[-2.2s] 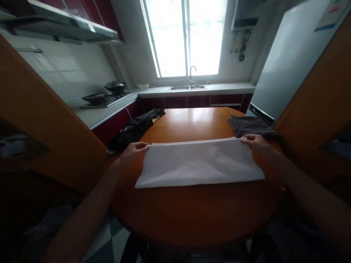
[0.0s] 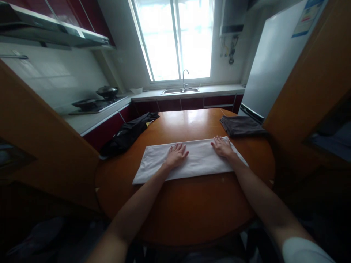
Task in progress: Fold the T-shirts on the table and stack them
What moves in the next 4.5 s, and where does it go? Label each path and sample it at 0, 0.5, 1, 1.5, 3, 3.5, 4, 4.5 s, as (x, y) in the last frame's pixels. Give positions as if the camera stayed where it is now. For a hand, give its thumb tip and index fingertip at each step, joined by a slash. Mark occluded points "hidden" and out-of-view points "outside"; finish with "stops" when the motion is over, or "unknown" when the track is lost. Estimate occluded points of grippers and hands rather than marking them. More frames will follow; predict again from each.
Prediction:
left hand: (187, 152)/(185, 146) (186, 154)/(186, 146) (189, 157)/(188, 150) (173, 149)/(171, 144) (198, 162)/(197, 153) (197, 162)/(197, 153) (185, 153)/(182, 146) (161, 147)/(158, 143)
right hand: (212, 143)/(214, 138) (198, 153)/(197, 144) (194, 160)/(192, 152) (210, 144)/(212, 140) (201, 150)/(202, 143) stops

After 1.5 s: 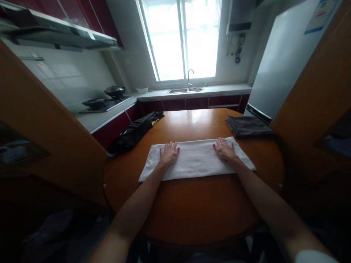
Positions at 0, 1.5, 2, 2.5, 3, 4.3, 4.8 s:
left hand: (178, 148)/(176, 143) (202, 161)/(202, 152) (202, 161)/(202, 152) (189, 152)/(187, 145) (166, 145)/(162, 142) (157, 152)/(153, 153) (157, 154)/(160, 146)
right hand: (215, 144)/(217, 139) (206, 150)/(207, 143) stops

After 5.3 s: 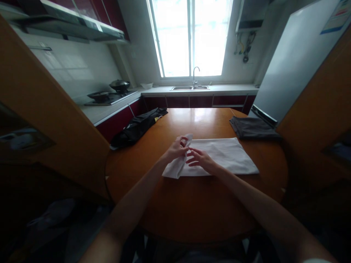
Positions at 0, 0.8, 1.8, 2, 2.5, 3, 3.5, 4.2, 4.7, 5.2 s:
white T-shirt: (211, 155) (213, 154) (224, 153) (224, 154) (224, 154) (223, 153) (220, 156) stops
left hand: (191, 148)/(188, 141) (189, 142)/(191, 141) (211, 174)/(216, 162) (211, 175)/(216, 166) (210, 171)/(213, 173) (213, 175)/(215, 175) (205, 158)/(208, 150) (208, 145)/(207, 138) (218, 153)/(220, 144) (221, 159)/(223, 149)
right hand: (190, 151)/(186, 151) (220, 142)/(212, 132) (239, 148)/(237, 144) (239, 148)/(240, 146) (237, 149)/(240, 146) (238, 142)/(239, 136) (228, 140)/(229, 134) (226, 140)/(229, 135) (233, 137)/(232, 133) (231, 140)/(234, 136)

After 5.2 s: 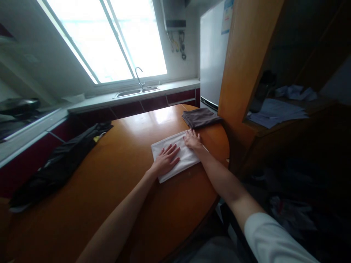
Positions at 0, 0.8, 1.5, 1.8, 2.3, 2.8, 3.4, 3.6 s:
left hand: (180, 158)/(180, 147) (181, 163)/(185, 154) (162, 180)/(168, 178) (159, 180)/(166, 177) (157, 171)/(164, 167) (174, 144)/(177, 138) (179, 143)/(178, 138) (179, 143)/(179, 138)
right hand: (185, 136)/(188, 131) (183, 138)/(185, 132) (183, 138)/(185, 132) (183, 138)/(185, 132) (185, 136)/(187, 130) (189, 133)/(187, 129) (193, 135)/(193, 136) (191, 139)/(195, 140)

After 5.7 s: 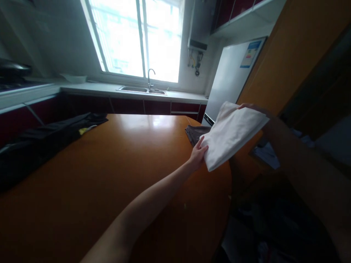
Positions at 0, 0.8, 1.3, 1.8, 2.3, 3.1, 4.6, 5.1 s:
white T-shirt: (230, 134) (207, 132) (205, 135) (205, 135) (206, 135) stops
left hand: (208, 145)/(202, 136) (195, 133)/(193, 125) (195, 134)/(191, 126) (195, 134)/(191, 126) (195, 133)/(192, 126) (193, 129)/(194, 124) (180, 123)/(179, 122) (174, 125)/(175, 122)

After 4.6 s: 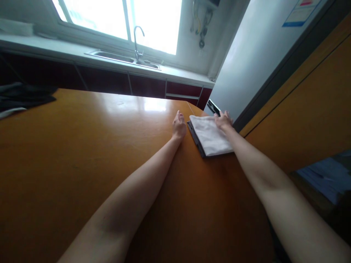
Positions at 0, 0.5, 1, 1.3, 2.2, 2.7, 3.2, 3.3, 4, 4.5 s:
black Nike T-shirt: (25, 96) (25, 96) (25, 96) (25, 96) (25, 96) (25, 96) hidden hidden hidden outside
left hand: (181, 114)/(180, 111) (173, 117)/(173, 112) (104, 175)/(112, 160) (73, 216)/(85, 190) (83, 227)/(97, 206) outside outside outside outside/(74, 229) outside
right hand: (214, 115)/(217, 112) (209, 111)/(211, 107) (152, 164)/(157, 149) (137, 188)/(146, 167) (143, 194)/(147, 177) stops

